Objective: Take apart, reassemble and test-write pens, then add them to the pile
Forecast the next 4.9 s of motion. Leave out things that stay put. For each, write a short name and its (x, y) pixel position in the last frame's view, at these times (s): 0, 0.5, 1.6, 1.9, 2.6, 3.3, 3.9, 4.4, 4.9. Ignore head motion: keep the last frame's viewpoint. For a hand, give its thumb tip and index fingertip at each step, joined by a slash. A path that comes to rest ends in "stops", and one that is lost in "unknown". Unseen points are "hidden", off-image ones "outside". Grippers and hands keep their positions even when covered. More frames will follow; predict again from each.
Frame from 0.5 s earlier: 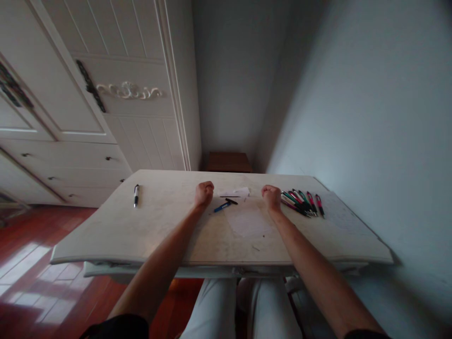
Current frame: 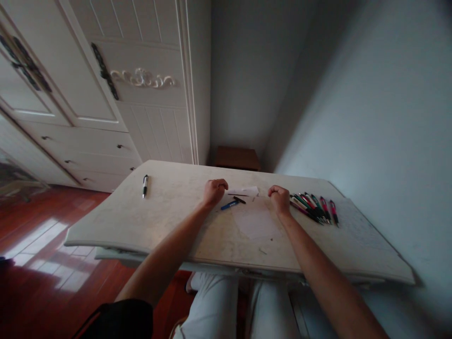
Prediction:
blue pen barrel: (229, 205) (232, 204) (224, 188) (215, 189) (214, 189) (214, 189) (209, 192) hidden hidden
left hand: (221, 189)/(228, 192) (240, 204)/(235, 203) (226, 189)/(222, 172) (219, 190)/(218, 183) (214, 193)/(219, 185) (217, 189)/(222, 182) (244, 189)/(244, 190) (227, 187)/(228, 187) (222, 189)/(227, 189)
right hand: (274, 198)/(269, 197) (270, 197)/(265, 198) (268, 199)/(262, 199) (269, 198)/(263, 198) (270, 198)/(264, 198) (269, 197)/(262, 196) (253, 195)/(250, 194) (250, 196)/(248, 194) (245, 196)/(244, 197)

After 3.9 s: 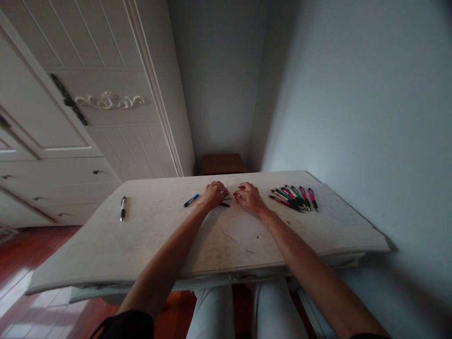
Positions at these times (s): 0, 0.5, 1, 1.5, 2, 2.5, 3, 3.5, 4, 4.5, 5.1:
thin ink refill: (227, 198) (227, 198) (219, 200) (218, 200) (224, 189) (223, 191) stops
left hand: (226, 192)/(227, 192) (208, 192)/(209, 192) (204, 195)/(208, 195) (205, 195)/(208, 195) (208, 191)/(207, 189) (209, 191)/(206, 188) (210, 193)/(208, 191) (211, 194)/(209, 192) (213, 196)/(212, 194) (214, 196)/(213, 195) (213, 196)/(212, 198)
right hand: (236, 196)/(233, 195) (233, 197)/(231, 196) (229, 198)/(228, 199) (226, 199)/(227, 202) (231, 193)/(230, 194) (234, 192)/(232, 193) (233, 191)/(231, 192) (234, 192)/(231, 193) (233, 189)/(231, 190) (232, 190)/(231, 184) (235, 191)/(236, 181)

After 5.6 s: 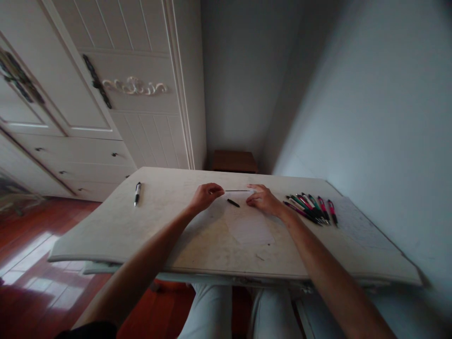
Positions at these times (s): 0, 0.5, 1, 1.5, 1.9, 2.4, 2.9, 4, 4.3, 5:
blue pen barrel: hidden hidden hidden hidden hidden hidden (197, 198) (216, 193) (218, 195) (221, 197)
right hand: (248, 203)/(246, 202) (259, 183)/(258, 183) (250, 193)/(249, 188) (249, 195)/(247, 189) (250, 195)/(248, 189) (246, 196)/(244, 192) (244, 196)/(242, 198) (248, 192)/(247, 193) (247, 193)/(246, 194) (243, 197)/(242, 198)

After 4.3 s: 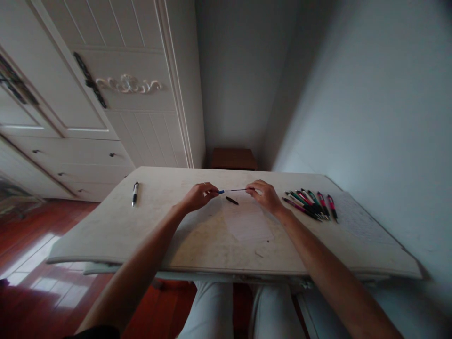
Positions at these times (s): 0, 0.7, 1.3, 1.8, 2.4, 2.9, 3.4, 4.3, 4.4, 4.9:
blue pen barrel: (215, 193) (219, 196) (222, 198) (223, 197) (224, 195) stops
left hand: (217, 194)/(218, 194) (223, 198)/(224, 197) (227, 199)/(229, 198) (229, 199)/(230, 197) (228, 197)/(228, 190) (228, 196)/(227, 187) (228, 195)/(226, 187) (228, 196)/(230, 188) stops

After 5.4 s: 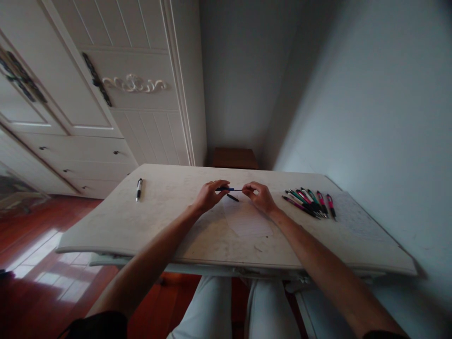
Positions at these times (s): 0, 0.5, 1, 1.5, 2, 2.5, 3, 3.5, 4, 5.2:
black pen grip section: (233, 198) (233, 198) (233, 198) (233, 198) (233, 198) (232, 197) (248, 183) (246, 184) (245, 186) (241, 189)
left hand: (229, 192)/(230, 184) (230, 192)/(228, 188) (229, 192)/(228, 188) (229, 194)/(230, 189) (226, 189)/(226, 187) (227, 190)/(227, 188) (221, 186)/(221, 185) (220, 187)/(221, 186) (222, 189)/(223, 187) (227, 193)/(229, 190)
right hand: (244, 191)/(243, 193) (245, 190)/(244, 192) (246, 189)/(245, 192) (242, 191)/(240, 192) (243, 190)/(247, 174) (237, 198)/(238, 198) (252, 185)/(252, 184) (252, 186)/(252, 185) (249, 187)/(250, 187) (243, 189)/(241, 187)

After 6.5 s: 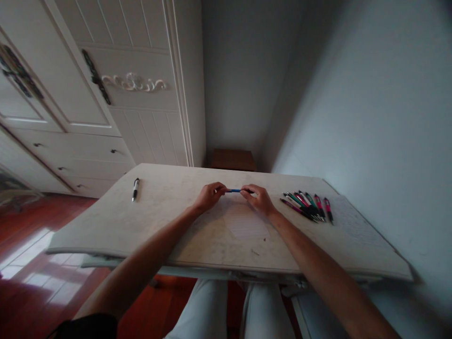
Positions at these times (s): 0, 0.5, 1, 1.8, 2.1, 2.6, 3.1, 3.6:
left hand: (227, 188)/(226, 193) (227, 187)/(225, 186) (227, 188)/(225, 185) (227, 193)/(228, 190) (229, 191)/(227, 188) (229, 191)/(226, 186) stops

